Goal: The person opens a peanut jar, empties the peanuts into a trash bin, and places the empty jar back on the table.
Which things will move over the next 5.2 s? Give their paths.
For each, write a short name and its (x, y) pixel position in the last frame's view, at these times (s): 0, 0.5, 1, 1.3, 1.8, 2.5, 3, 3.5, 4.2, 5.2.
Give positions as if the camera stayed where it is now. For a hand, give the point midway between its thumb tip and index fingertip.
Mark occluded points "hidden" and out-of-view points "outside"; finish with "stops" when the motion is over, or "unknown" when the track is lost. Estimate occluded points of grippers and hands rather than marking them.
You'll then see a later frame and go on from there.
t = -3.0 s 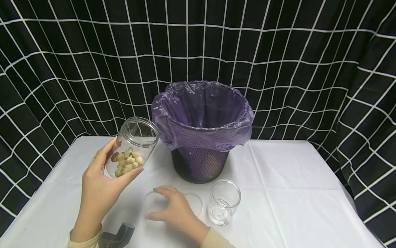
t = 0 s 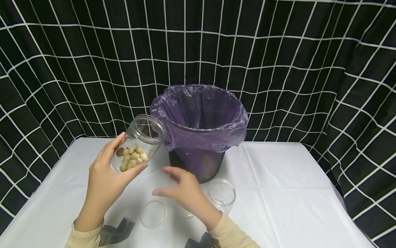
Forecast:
clear plastic jar: (139, 143) (140, 126) (143, 105) (149, 92) (154, 78) (161, 73) (165, 71) (169, 72) (169, 77) (181, 91)
bunch of peanuts: (132, 157) (134, 140) (136, 121) (141, 108) (144, 94) (150, 88) (154, 86) (157, 87) (158, 91) (171, 96)
left hand: (150, 147) (152, 132) (154, 112) (159, 101) (162, 89) (167, 83) (171, 81) (174, 82) (175, 86) unknown
right hand: (170, 174) (189, 154) (213, 117) (227, 97) (237, 82) (241, 89) (240, 97) (238, 100) stops

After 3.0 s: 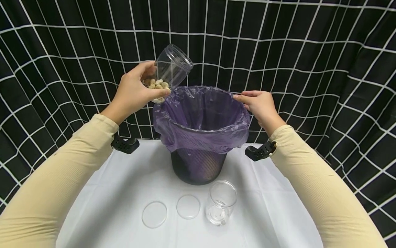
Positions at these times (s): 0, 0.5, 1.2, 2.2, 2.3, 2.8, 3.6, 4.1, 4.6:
clear plastic jar: (168, 72) (172, 74) (173, 79) (185, 92) (186, 93) (187, 90) stops
bunch of peanuts: (157, 87) (161, 88) (162, 92) (174, 98) (175, 98) (181, 97) (185, 97) stops

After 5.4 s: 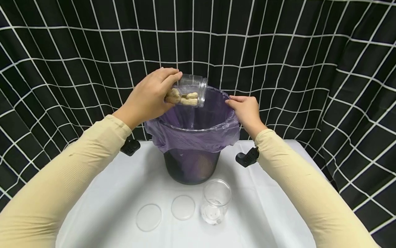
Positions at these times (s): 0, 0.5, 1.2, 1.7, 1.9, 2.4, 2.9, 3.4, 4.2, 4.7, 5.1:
bunch of peanuts: (182, 99) (184, 97) (186, 100) (184, 101) (186, 92) (186, 100) (186, 101) (186, 102) (187, 106) (181, 101) (179, 101)

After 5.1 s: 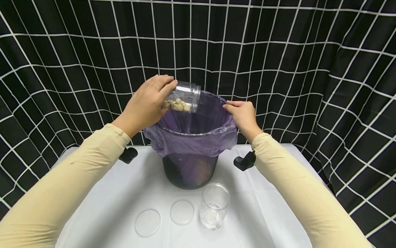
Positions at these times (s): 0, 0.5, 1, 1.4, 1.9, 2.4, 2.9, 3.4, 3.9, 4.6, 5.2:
clear plastic jar: (178, 96) (179, 96) (181, 88) (180, 86) (180, 93) (180, 94) (183, 95) (182, 92) (181, 98) (182, 102) (181, 102)
bunch of peanuts: (178, 105) (180, 106) (182, 99) (181, 97) (182, 103) (182, 105) (186, 106) (183, 102) (182, 108) (187, 113) (186, 113)

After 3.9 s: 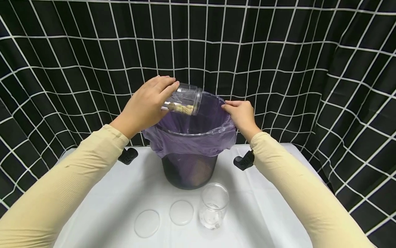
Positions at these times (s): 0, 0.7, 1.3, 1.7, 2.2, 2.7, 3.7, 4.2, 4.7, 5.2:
clear plastic jar: (179, 98) (181, 102) (180, 102) (181, 102) (181, 97) (184, 104) (184, 104) (185, 104) (187, 107) (188, 109)
bunch of peanuts: (181, 108) (185, 113) (185, 113) (187, 113) (187, 108) (189, 115) (188, 115) (195, 117) (195, 121) (195, 125)

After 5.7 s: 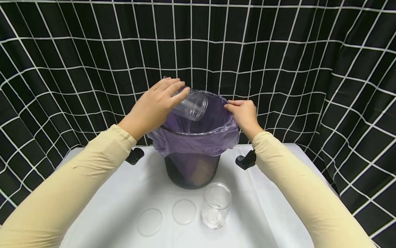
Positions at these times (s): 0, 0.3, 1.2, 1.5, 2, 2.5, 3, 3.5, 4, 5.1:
clear plastic jar: (187, 103) (179, 101) (146, 123) (143, 132) (136, 149) (138, 160) (140, 171) (142, 176) (143, 178) (142, 181)
left hand: (190, 100) (182, 102) (153, 128) (152, 136) (148, 150) (150, 161) (151, 167) (154, 173) (154, 175) (154, 179)

